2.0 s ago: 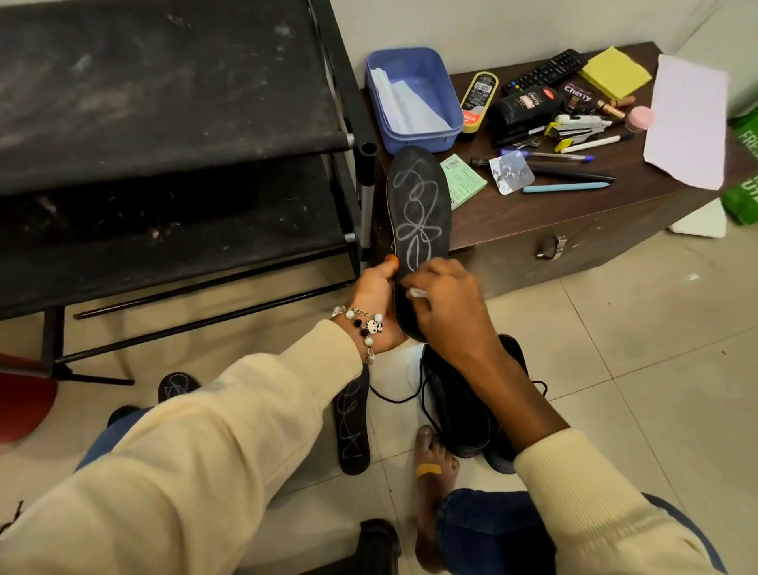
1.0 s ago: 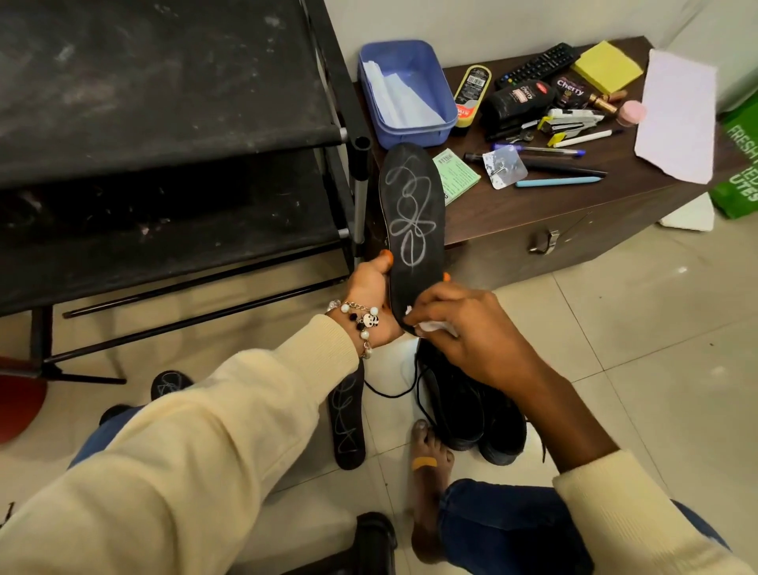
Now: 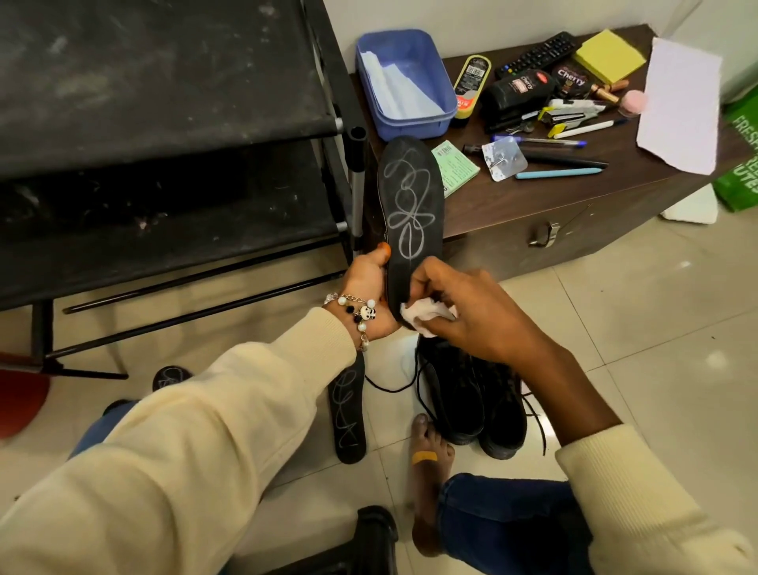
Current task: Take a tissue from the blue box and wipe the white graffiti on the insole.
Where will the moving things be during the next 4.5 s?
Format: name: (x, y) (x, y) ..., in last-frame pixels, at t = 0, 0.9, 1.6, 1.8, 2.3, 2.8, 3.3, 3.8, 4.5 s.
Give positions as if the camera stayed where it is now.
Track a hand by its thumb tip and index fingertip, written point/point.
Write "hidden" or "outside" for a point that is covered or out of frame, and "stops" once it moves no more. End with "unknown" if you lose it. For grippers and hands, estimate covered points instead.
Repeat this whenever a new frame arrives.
black insole: (412, 230) (416, 243) (411, 233) (409, 239) (405, 244) stops
crumpled white tissue: (426, 313) (440, 259) (418, 264) (411, 268) (409, 269) (406, 266) (407, 264) (405, 263) (420, 279)
right hand: (416, 321)/(412, 294) (438, 257)/(435, 241) (409, 262)/(407, 252) (404, 264)/(400, 253) (398, 263)/(394, 257) (397, 262)/(389, 253) (398, 262)/(391, 254) (395, 259)/(389, 251) (410, 293)/(393, 281)

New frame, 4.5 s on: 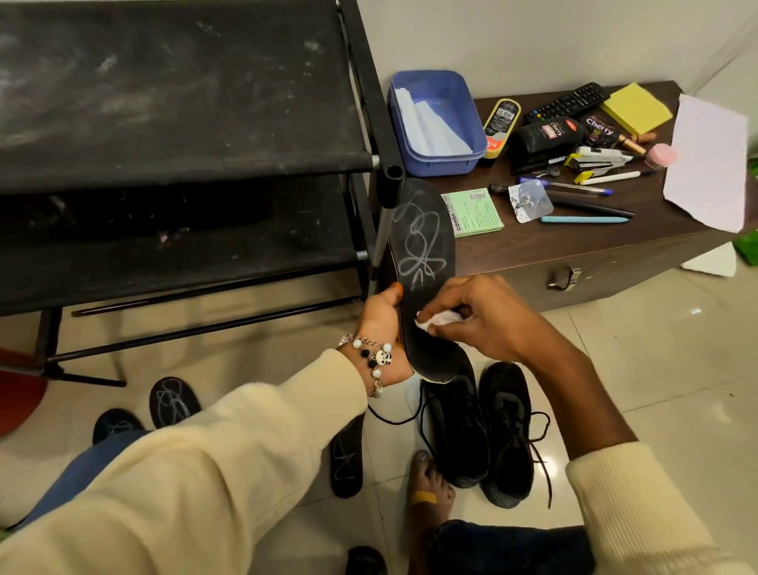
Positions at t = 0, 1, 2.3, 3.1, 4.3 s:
crumpled white tissue: (441, 319) (452, 296) (429, 288) (446, 278) (438, 284)
left hand: (402, 284)/(442, 296) (385, 257)/(428, 276) (399, 271)/(435, 287) (404, 273)/(427, 291) (399, 265)/(417, 283)
right hand: (429, 332)/(413, 318) (439, 301)/(425, 283) (413, 295)/(430, 267) (431, 282)/(455, 261) (422, 290)/(441, 268)

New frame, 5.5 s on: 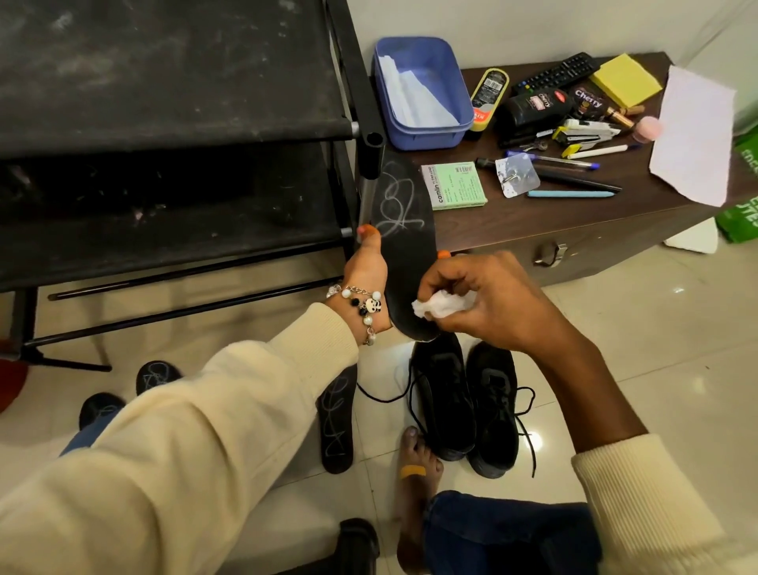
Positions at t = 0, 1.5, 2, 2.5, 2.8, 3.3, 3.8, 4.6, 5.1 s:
black insole: (407, 244) (415, 266) (419, 265) (420, 267) (421, 269) (427, 276) (429, 278) (425, 282) (420, 281)
crumpled white tissue: (444, 305) (434, 268) (446, 259) (433, 262) (438, 264) (432, 263) (428, 270) (450, 256) (438, 258)
left hand: (370, 221)/(389, 250) (372, 222)/(389, 243) (387, 211)/(426, 248) (381, 219)/(418, 244) (390, 220)/(428, 247) (401, 230)/(437, 254) (402, 232)/(432, 256) (393, 226)/(437, 240) (378, 206)/(438, 228)
right hand: (430, 322)/(417, 302) (420, 276)/(412, 253) (431, 267)/(424, 243) (424, 266)/(415, 246) (426, 271)/(431, 231) (418, 269)/(435, 227) (411, 282)/(429, 238) (429, 257)/(430, 238) (433, 266)/(423, 240)

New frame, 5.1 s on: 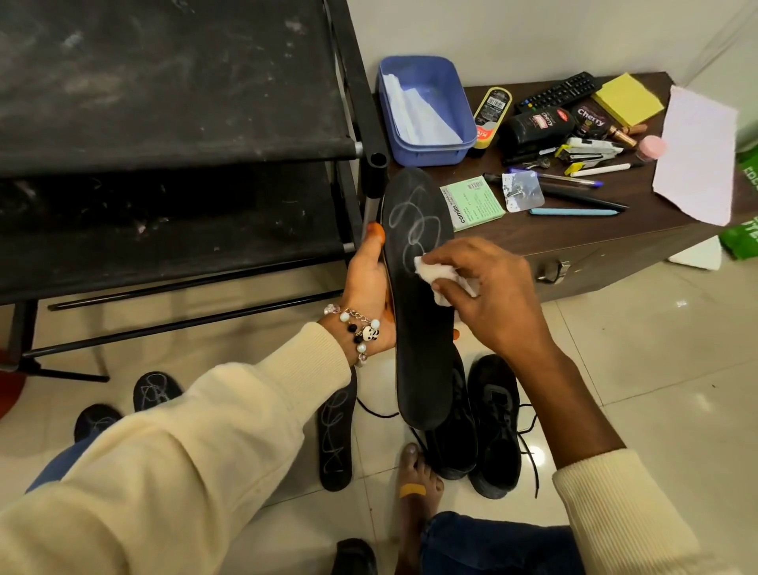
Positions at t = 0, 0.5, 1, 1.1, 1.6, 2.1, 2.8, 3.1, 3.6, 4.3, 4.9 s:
black insole: (422, 299) (423, 304) (424, 308) (425, 309) (423, 310) (422, 307) (420, 308) (424, 309) (423, 312) (426, 309) (432, 324)
crumpled white tissue: (441, 276) (418, 287) (421, 289) (443, 285) (416, 283) (419, 279) (403, 286) (433, 275) (401, 279) (426, 269) (416, 264)
left hand: (380, 223)/(441, 246) (384, 227)/(435, 249) (383, 230)/(435, 253) (384, 232)/(439, 254) (384, 230)/(426, 249) (381, 229)/(424, 251) (383, 230)/(426, 254) (385, 231)/(426, 257) (389, 235)/(429, 262) (391, 232)/(431, 257) (403, 243)/(441, 263)
right hand: (436, 284)/(425, 258) (440, 290)/(426, 279) (444, 285)/(421, 279) (464, 280)/(440, 270) (409, 297)/(408, 275) (424, 285)/(409, 261) (422, 291)/(394, 270) (455, 289)/(425, 265) (427, 293)/(395, 277) (457, 288)/(424, 263) (435, 279)/(410, 258)

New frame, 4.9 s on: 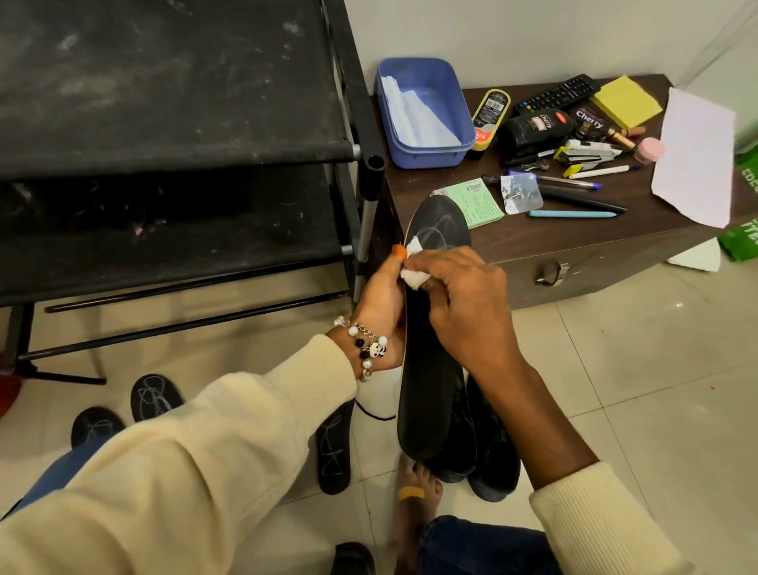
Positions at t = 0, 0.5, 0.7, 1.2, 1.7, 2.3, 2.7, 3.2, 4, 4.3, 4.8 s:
black insole: (431, 327) (439, 344) (428, 328) (424, 327) stops
crumpled white tissue: (415, 267) (427, 273) (412, 278) (406, 280) (409, 263) (425, 267) (419, 267) (412, 270) (433, 259) stops
left hand: (401, 246)/(440, 265) (415, 260)/(444, 275) (395, 246)/(430, 263) (389, 246)/(425, 267) (391, 237)/(428, 263) (381, 236)/(405, 268) (381, 240)/(395, 268) (385, 245)/(414, 269) (383, 250)/(397, 278) (383, 250)/(411, 274) (384, 249)/(415, 276)
right hand: (433, 281)/(409, 261) (446, 277)/(425, 262) (438, 290)/(408, 274) (434, 293)/(403, 277) (425, 287)/(407, 269) (443, 281)/(423, 256) (435, 282)/(407, 257) (427, 283)/(400, 260) (443, 273)/(428, 246) (448, 275)/(421, 254) (452, 269)/(422, 252)

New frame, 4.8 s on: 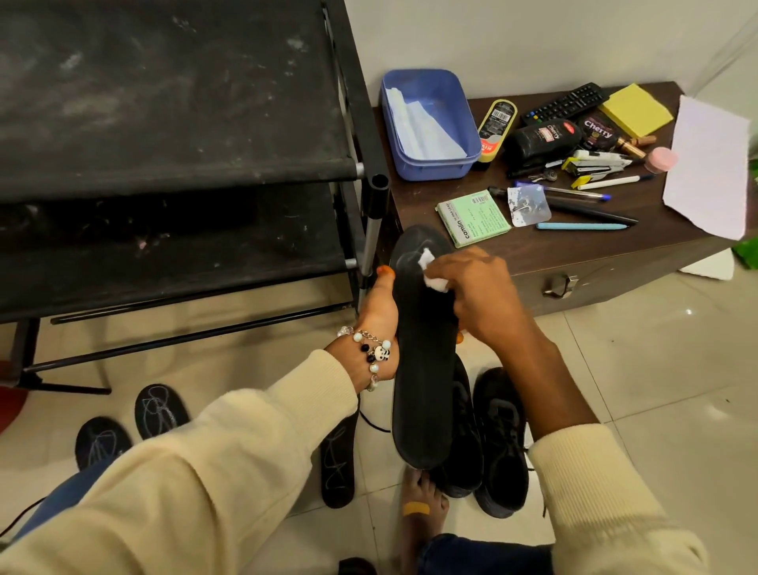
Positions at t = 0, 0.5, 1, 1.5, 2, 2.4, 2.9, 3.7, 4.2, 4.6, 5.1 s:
crumpled white tissue: (432, 272) (437, 268) (448, 268) (430, 262) (421, 257) (415, 254) (408, 250) (446, 252) (468, 251) (428, 245) (423, 271)
left hand: (389, 264)/(420, 289) (387, 264)/(418, 290) (388, 265)/(408, 292) (395, 274)/(422, 293) (394, 274)/(423, 294) (396, 274)/(430, 298) (397, 276)/(421, 293) (395, 274)/(426, 304) (396, 275)/(419, 304) (395, 274)/(421, 300) (396, 275)/(425, 297)
right hand: (458, 284)/(426, 267) (454, 279)/(431, 257) (455, 278)/(443, 258) (431, 259)/(426, 245) (429, 256)/(418, 243) (423, 249)/(413, 241) (415, 249)/(400, 239) (458, 253)/(443, 239) (477, 255)/(467, 237) (448, 254)/(432, 228) (439, 272)/(418, 254)

